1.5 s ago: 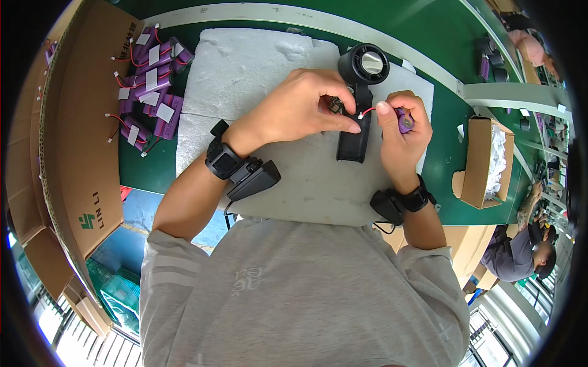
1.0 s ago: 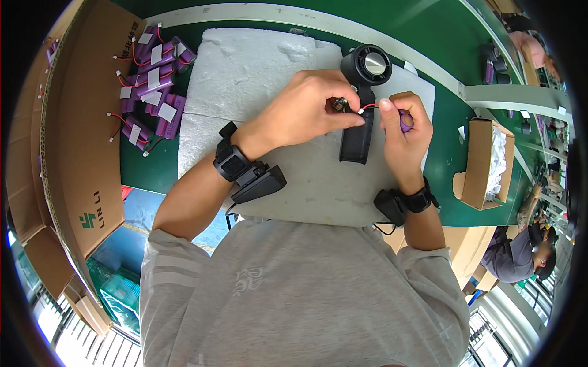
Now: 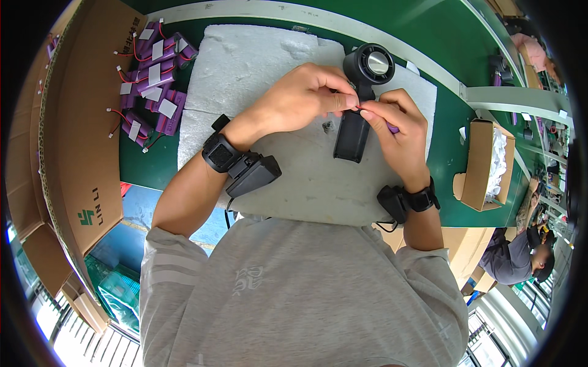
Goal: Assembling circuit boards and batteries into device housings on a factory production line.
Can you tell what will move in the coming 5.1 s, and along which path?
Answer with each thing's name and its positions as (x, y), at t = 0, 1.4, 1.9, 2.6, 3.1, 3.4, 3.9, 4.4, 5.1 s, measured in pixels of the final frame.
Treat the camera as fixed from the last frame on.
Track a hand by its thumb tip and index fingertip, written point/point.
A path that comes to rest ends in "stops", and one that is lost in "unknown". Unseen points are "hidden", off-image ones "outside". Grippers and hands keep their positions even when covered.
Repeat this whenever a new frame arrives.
small green circuit board: hidden (350, 95) (350, 95) (351, 93) (351, 93) (357, 96) (360, 97) stops
purple battery pack: (393, 127) (385, 127) (385, 128) (386, 128) (384, 127) (386, 126) (385, 119) stops
left hand: (349, 103)/(354, 103) (344, 112)/(353, 93) (344, 113)/(356, 94) (344, 111)/(356, 90) (344, 110)/(357, 90) (345, 108)/(361, 87) (351, 108)/(363, 87) (346, 107)/(353, 89) (344, 107)/(357, 92)
right hand: (362, 112)/(364, 103) (356, 115)/(358, 114) (356, 115)/(359, 114) (357, 113)/(361, 113) (354, 112)/(358, 110) (356, 111)/(360, 108) (363, 106)/(374, 86) (359, 105)/(372, 84) (358, 105)/(367, 84)

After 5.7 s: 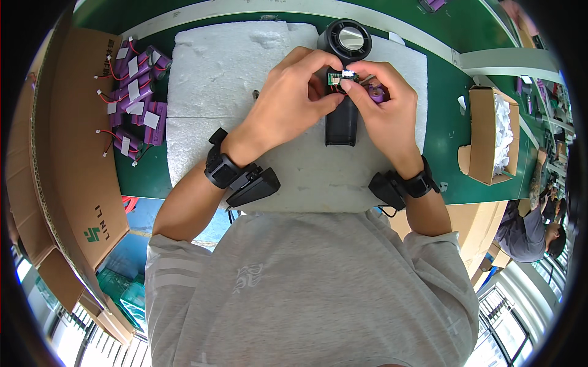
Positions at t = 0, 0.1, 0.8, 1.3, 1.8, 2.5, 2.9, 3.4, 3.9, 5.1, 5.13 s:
black handheld fan housing: (343, 84) (343, 84) (343, 84) (343, 84) (342, 83) (328, 71) (327, 72) (328, 68) (325, 71) (317, 67) (317, 67)
small green circuit board: (340, 78) (342, 80) (339, 85) (338, 80) (348, 87) (328, 72) (328, 76) (327, 73) (324, 76) (318, 71) (318, 72)
purple battery pack: (378, 94) (378, 95) (376, 97) (374, 98) (383, 110) (362, 88) (359, 90) (360, 86) (356, 88) (350, 124) (350, 122)
left hand: (334, 95)/(339, 69) (335, 99)/(341, 70) (333, 99)/(337, 75) (334, 93)/(343, 77) (334, 85)/(347, 78) (316, 84)/(332, 66) (317, 85)/(333, 67) (313, 84)/(331, 65) (311, 86)/(328, 69) (307, 85)/(320, 63) (307, 86)/(320, 63)
right hand: (346, 82)/(351, 67) (349, 84)/(353, 71) (351, 87)/(351, 76) (349, 84)/(351, 73) (362, 119)/(356, 74) (374, 94)/(376, 82) (372, 98)/(378, 103) (374, 92)/(377, 92) (375, 97)/(380, 87) (356, 139)/(330, 100) (358, 140)/(331, 98)

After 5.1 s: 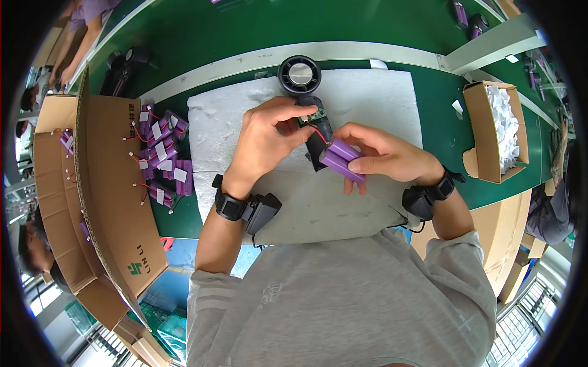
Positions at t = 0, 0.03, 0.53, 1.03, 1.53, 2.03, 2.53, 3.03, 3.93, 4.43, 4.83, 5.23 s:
black handheld fan housing: (310, 112) (309, 112) (310, 113) (306, 114) (303, 114) (300, 115) (292, 119) (290, 116) (287, 123) (214, 19) stops
small green circuit board: (311, 116) (311, 116) (320, 114) (324, 113) (329, 113) (334, 109) (337, 109) (332, 107) (338, 96) (332, 33) outside outside
purple battery pack: (344, 160) (343, 158) (355, 146) (333, 150) (338, 146) (340, 140) (344, 138) (341, 135) (349, 123) (346, 51) outside outside
purple battery pack: (156, 131) (156, 131) (156, 131) (156, 131) (156, 131) (156, 131) (156, 131) (156, 131) (156, 131) (156, 131) (165, 124) (155, 108)
left hand: (304, 130)/(311, 108) (305, 130)/(311, 108) (310, 126)/(315, 109) (308, 126)/(317, 106) (300, 129)/(318, 109) (305, 124)/(319, 108) (311, 124)/(318, 107) (317, 141)/(318, 106) (318, 138)/(322, 103) (314, 113)/(305, 107) (331, 113)/(319, 109) (331, 113)/(321, 109)
right hand: (350, 172)/(324, 141) (351, 173)/(324, 139) (359, 182)/(332, 117) (337, 177)/(319, 133) (341, 169)/(322, 139) (337, 165)/(323, 139) (336, 162)/(334, 147) (331, 164)/(321, 125) (336, 160)/(317, 122) (243, 64)/(215, 43) (179, 120)/(161, 111) (166, 107)/(151, 99)

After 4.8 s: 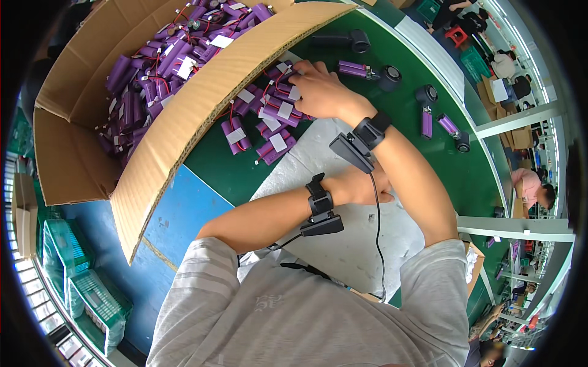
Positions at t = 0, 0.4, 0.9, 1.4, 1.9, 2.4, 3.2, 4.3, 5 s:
purple battery pack: (290, 93) (304, 76) (339, 51) (397, 67) (402, 192) (411, 184) (412, 191) stops
left hand: (388, 200)/(382, 191) (390, 200)/(385, 192) (388, 201)/(384, 195) (396, 193)/(387, 187) (405, 197)/(402, 191) (411, 182)/(414, 175) (415, 199)/(422, 185) (419, 196)/(423, 188) (419, 199)/(425, 190)
right hand: (301, 103)/(293, 79) (308, 85)/(303, 66) (331, 48)/(335, 40) (378, 64)/(376, 60) (390, 203)/(406, 175) (398, 187)/(423, 182) (405, 200)/(401, 200) stops

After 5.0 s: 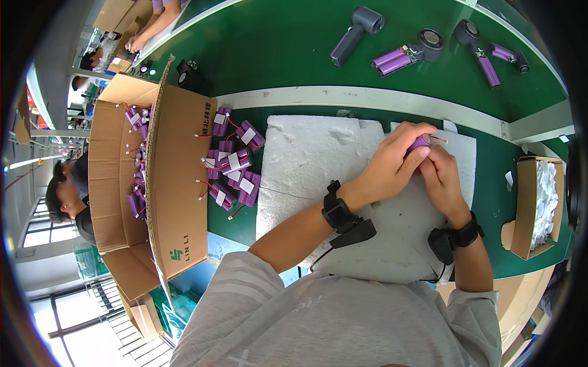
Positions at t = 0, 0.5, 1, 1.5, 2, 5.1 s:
purple battery pack: (418, 145) (416, 143) (416, 144) (417, 147) (418, 141) (331, 90)
left hand: (425, 149)/(432, 129) (424, 146)/(429, 127) (425, 148)/(430, 128) (427, 151)/(432, 133) (424, 150)/(432, 133) (316, 73)/(331, 75)

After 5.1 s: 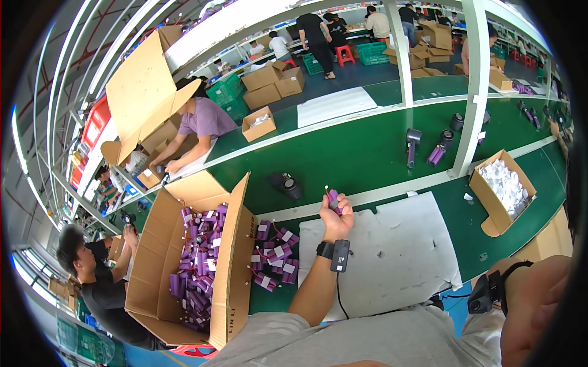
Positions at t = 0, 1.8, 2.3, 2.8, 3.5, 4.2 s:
purple battery pack: (334, 203) (320, 205) (315, 205) (310, 204) stops
black handheld fan housing: (286, 184) (286, 184) (286, 184) (286, 184) (329, 171) (378, 236)
left hand: (323, 194)/(332, 192) (305, 204)/(312, 199) (302, 204)/(311, 200) (294, 202)/(305, 198) stops

